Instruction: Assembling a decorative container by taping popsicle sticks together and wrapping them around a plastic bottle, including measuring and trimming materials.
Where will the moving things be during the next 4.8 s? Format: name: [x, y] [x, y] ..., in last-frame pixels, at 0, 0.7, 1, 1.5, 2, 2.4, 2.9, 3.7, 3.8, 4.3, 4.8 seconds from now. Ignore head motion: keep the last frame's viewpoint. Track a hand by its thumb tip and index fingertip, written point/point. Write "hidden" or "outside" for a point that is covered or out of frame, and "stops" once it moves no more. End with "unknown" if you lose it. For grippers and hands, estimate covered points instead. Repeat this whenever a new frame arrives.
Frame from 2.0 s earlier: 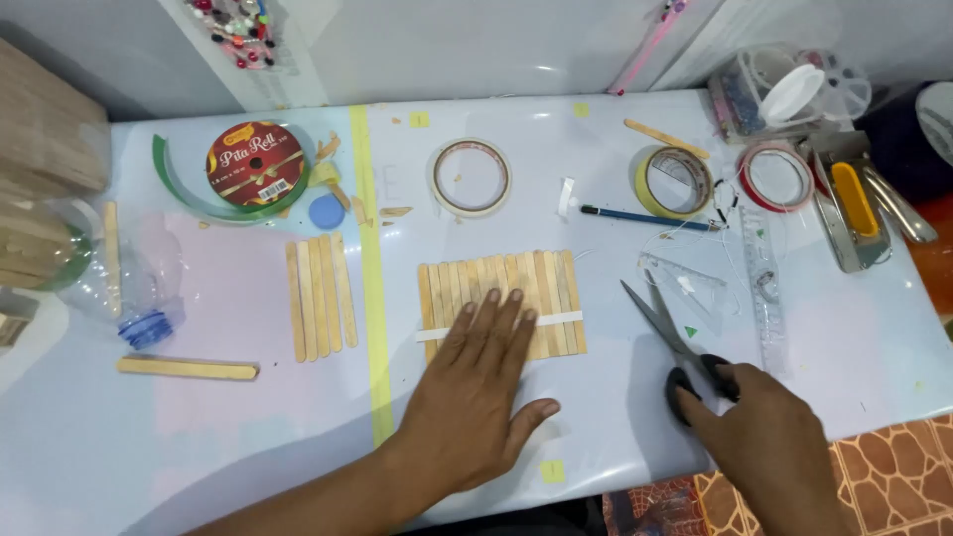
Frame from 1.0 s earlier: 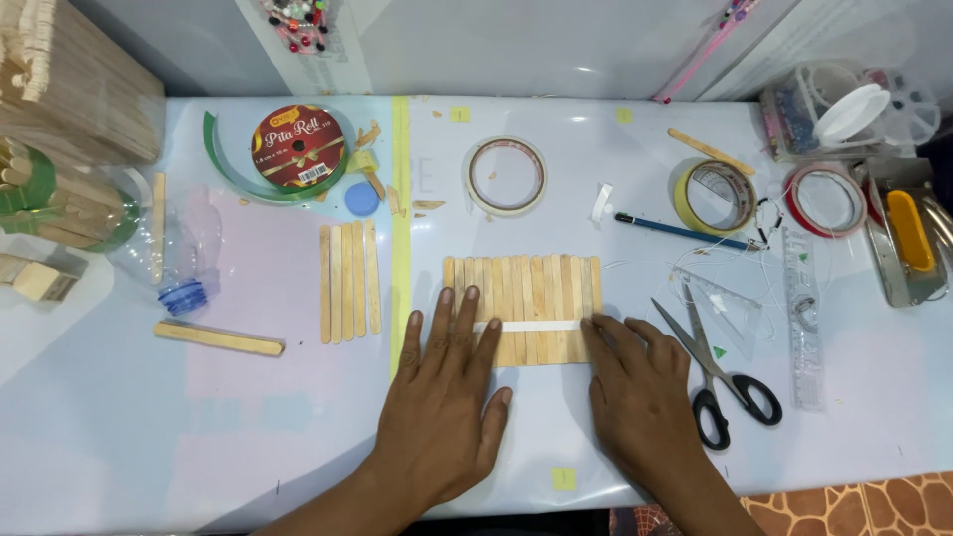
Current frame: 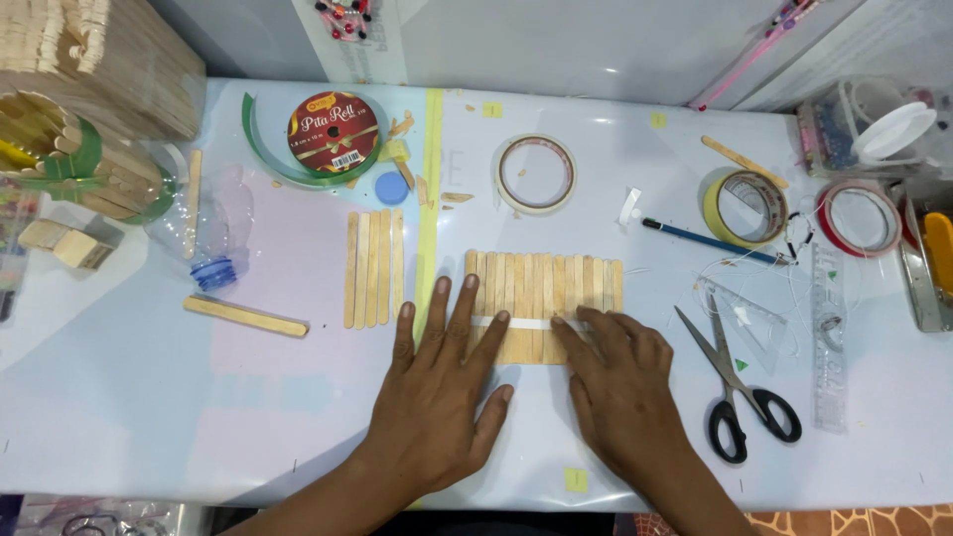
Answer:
taped popsicle stick panel: [543, 308] [543, 308] [543, 308] [543, 308] [543, 308] [543, 308] [543, 308] [541, 305] [543, 305] [550, 297] [554, 268]
left hand: [507, 389]/[506, 313] [486, 381]/[464, 315] [490, 388]/[483, 318] [498, 381]/[487, 314] [499, 384]/[488, 316] [582, 395]/[571, 318] [473, 391]/[470, 320] [478, 409]/[481, 375] [479, 409]/[482, 374] [470, 400]/[477, 372] [505, 398]/[544, 370]
right hand: [579, 373]/[557, 324] [554, 370]/[554, 326] [549, 368]/[552, 323] [571, 371]/[555, 316] [619, 369]/[617, 324] [595, 381]/[578, 326] [605, 355]/[630, 305] [609, 324]/[647, 282] [614, 318]/[646, 279] [628, 308]/[648, 257] [606, 279]/[635, 206]

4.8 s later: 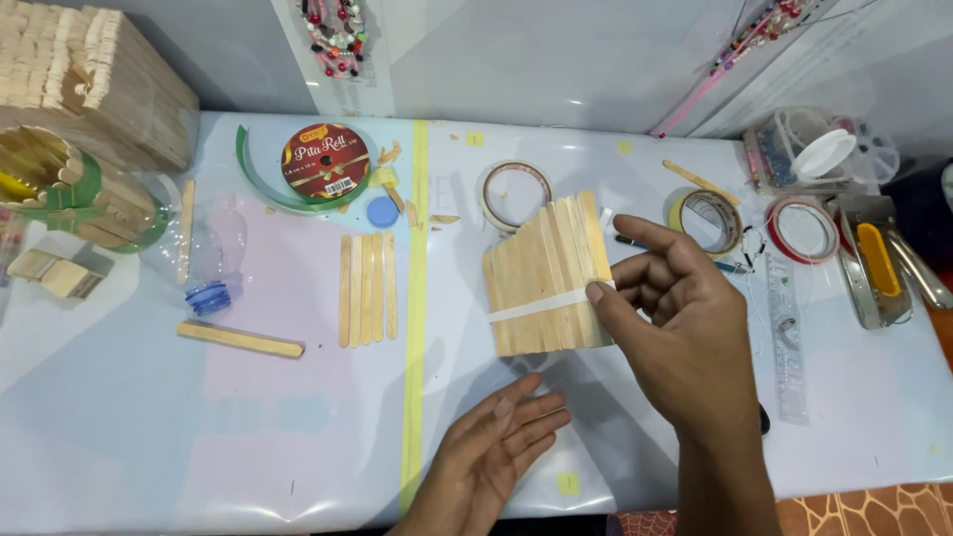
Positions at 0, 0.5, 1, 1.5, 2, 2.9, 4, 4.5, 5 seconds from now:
black-handled scissors: [764, 418] [764, 418] [764, 418] [729, 389] [723, 388] [654, 364] [632, 362] [652, 355] [657, 370]
taped popsicle stick panel: [546, 280] [541, 280] [513, 328] [521, 343] [522, 361] [521, 383] [521, 383] [527, 381] [570, 399]
left hand: [506, 405]/[539, 378] [472, 307]/[477, 312] [477, 300]/[484, 307] [499, 306]/[510, 301] [537, 328]/[525, 317] [551, 362]/[551, 353] [546, 360]/[489, 355] [548, 359]/[484, 367] [575, 413]/[629, 326]
right hand: [595, 286]/[616, 222] [606, 334]/[658, 250] [570, 407]/[579, 349] [710, 439]/[728, 390] [716, 445]/[702, 389] [615, 446]/[601, 374] [624, 427]/[604, 364] [681, 402]/[683, 340] [686, 373]/[695, 292]

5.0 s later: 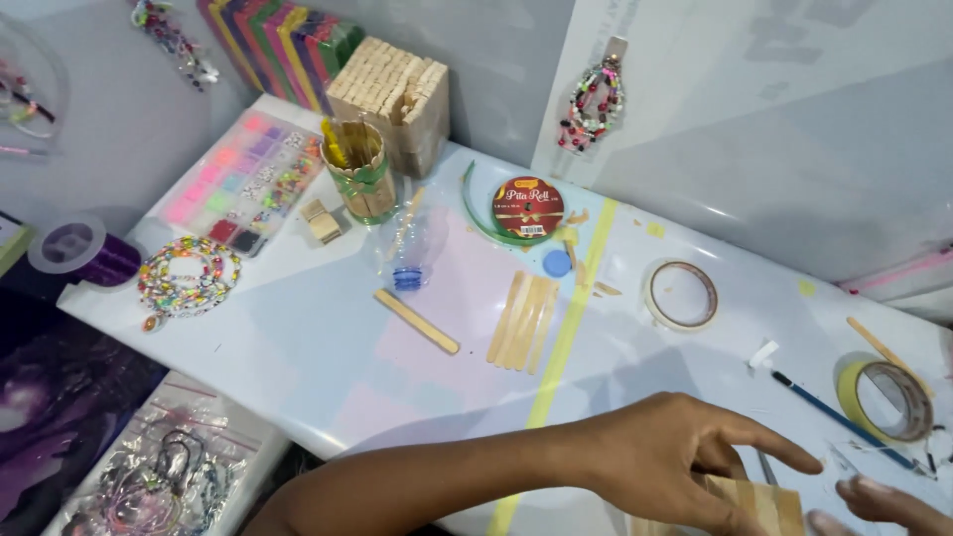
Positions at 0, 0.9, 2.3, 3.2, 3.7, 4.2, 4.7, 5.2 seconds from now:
taped popsicle stick panel: [739, 509] [797, 461] [682, 361] [682, 376] [690, 383] [729, 395] [742, 410] [738, 416]
cut clear plastic bottle with blue neck: [408, 244] [423, 239] hidden [660, 367] [660, 375] [720, 385] [718, 398] [707, 400]
left hand: [736, 525]/[818, 468] [437, 258]/[390, 203] [650, 447]/[671, 404] [629, 364]/[659, 358] [646, 373]/[674, 386] [670, 411]/[670, 397] [680, 413]/[660, 354] [692, 421]/[690, 380]
right hand: outside/[855, 471] [836, 484]/[857, 479] [748, 401]/[733, 365] [732, 399]/[722, 392] [727, 405]/[710, 372] [680, 426]/[688, 389] [710, 440]/[706, 398] [712, 458]/[697, 406]

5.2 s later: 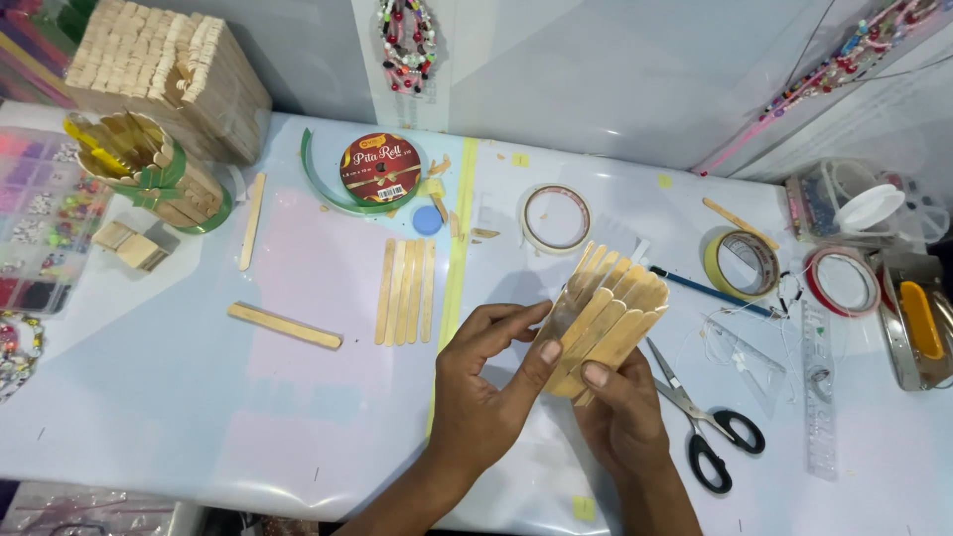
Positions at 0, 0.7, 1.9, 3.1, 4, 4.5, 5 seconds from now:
taped popsicle stick panel: [600, 325] [604, 327] [581, 322] [592, 329] [613, 338] [634, 342] [607, 369]
cut clear plastic bottle with blue neck: [582, 314] [589, 318] [571, 316] [577, 319] [595, 336] [609, 345] [583, 376]
left hand: [554, 345]/[550, 304] [562, 350]/[554, 317] [564, 320]/[548, 292] [577, 334]/[557, 295] [579, 353]/[570, 305] [579, 365]/[587, 320] [609, 472]/[557, 279]
right hand: [588, 370]/[569, 324] [585, 349]/[570, 309] [567, 324]/[554, 300] [572, 328]/[564, 307] [620, 342]/[566, 301] [647, 359]/[573, 312] [562, 412]/[572, 334]

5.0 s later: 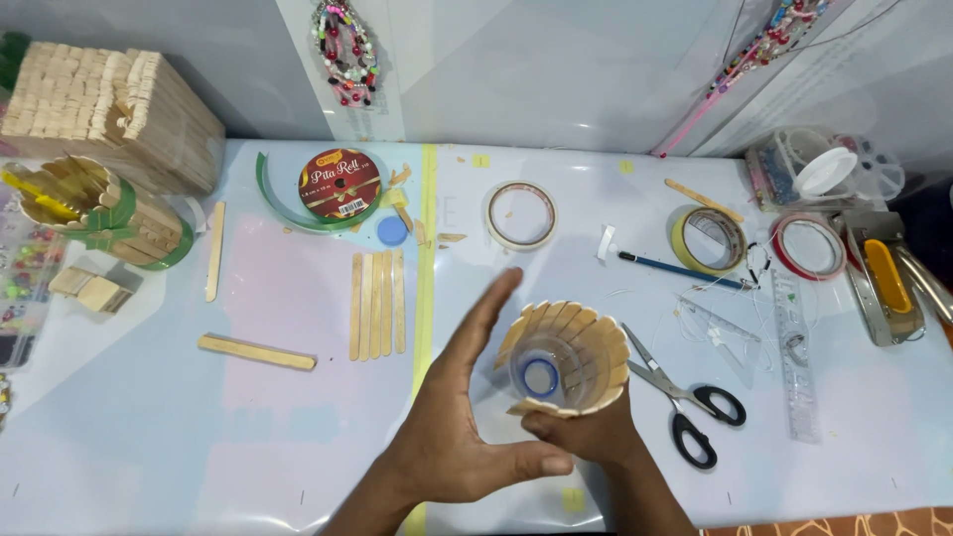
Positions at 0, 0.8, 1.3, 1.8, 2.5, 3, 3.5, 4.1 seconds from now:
taped popsicle stick panel: [570, 359] [562, 383] [554, 377] [502, 349] [480, 349] [476, 351] [470, 349] [459, 337]
cut clear plastic bottle with blue neck: [548, 368] [538, 379] [534, 377] [505, 340] [477, 324] hidden hidden [451, 344]
left hand: [565, 462]/[506, 275] [581, 459]/[507, 279] [584, 433]/[560, 314] [542, 376]/[528, 307] [516, 351]/[500, 303] [504, 330]/[497, 308] [469, 305]/[512, 314] [498, 395]/[481, 301]
right hand: [529, 406]/[535, 327] [497, 408]/[532, 305] [489, 412]/[538, 295] [494, 414]/[534, 285] [529, 367]/[526, 326] [518, 353]/[512, 338] [530, 352]/[527, 339] [535, 371]/[530, 345]

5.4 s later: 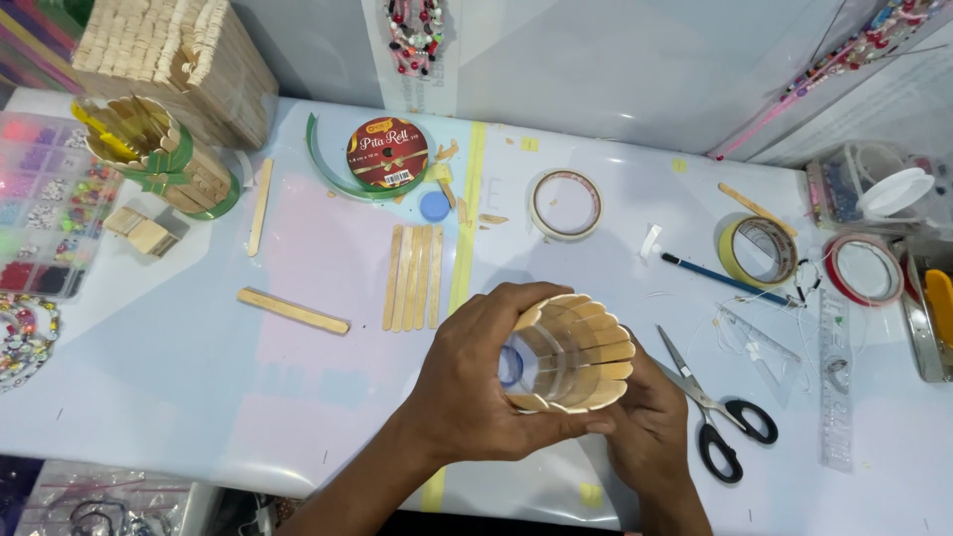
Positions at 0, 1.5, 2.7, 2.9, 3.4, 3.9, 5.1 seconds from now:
taped popsicle stick panel: [572, 354] [569, 341] [581, 311] [584, 313] [586, 320] [575, 319] [578, 257]
cut clear plastic bottle with blue neck: [542, 359] [542, 351] [558, 328] [561, 329] [565, 330] [557, 330] [564, 277]
left hand: [608, 430]/[566, 293] [611, 408]/[558, 285] [594, 349]/[536, 249] [595, 352]/[536, 250] [564, 322]/[528, 254] [560, 318]/[533, 261] [598, 228]/[529, 208]
right hand: [585, 390]/[583, 341] [563, 408]/[566, 354] [586, 369]/[573, 311] [582, 370]/[575, 312] [579, 360]/[575, 301] [574, 345]/[553, 301] [583, 258]/[553, 225]

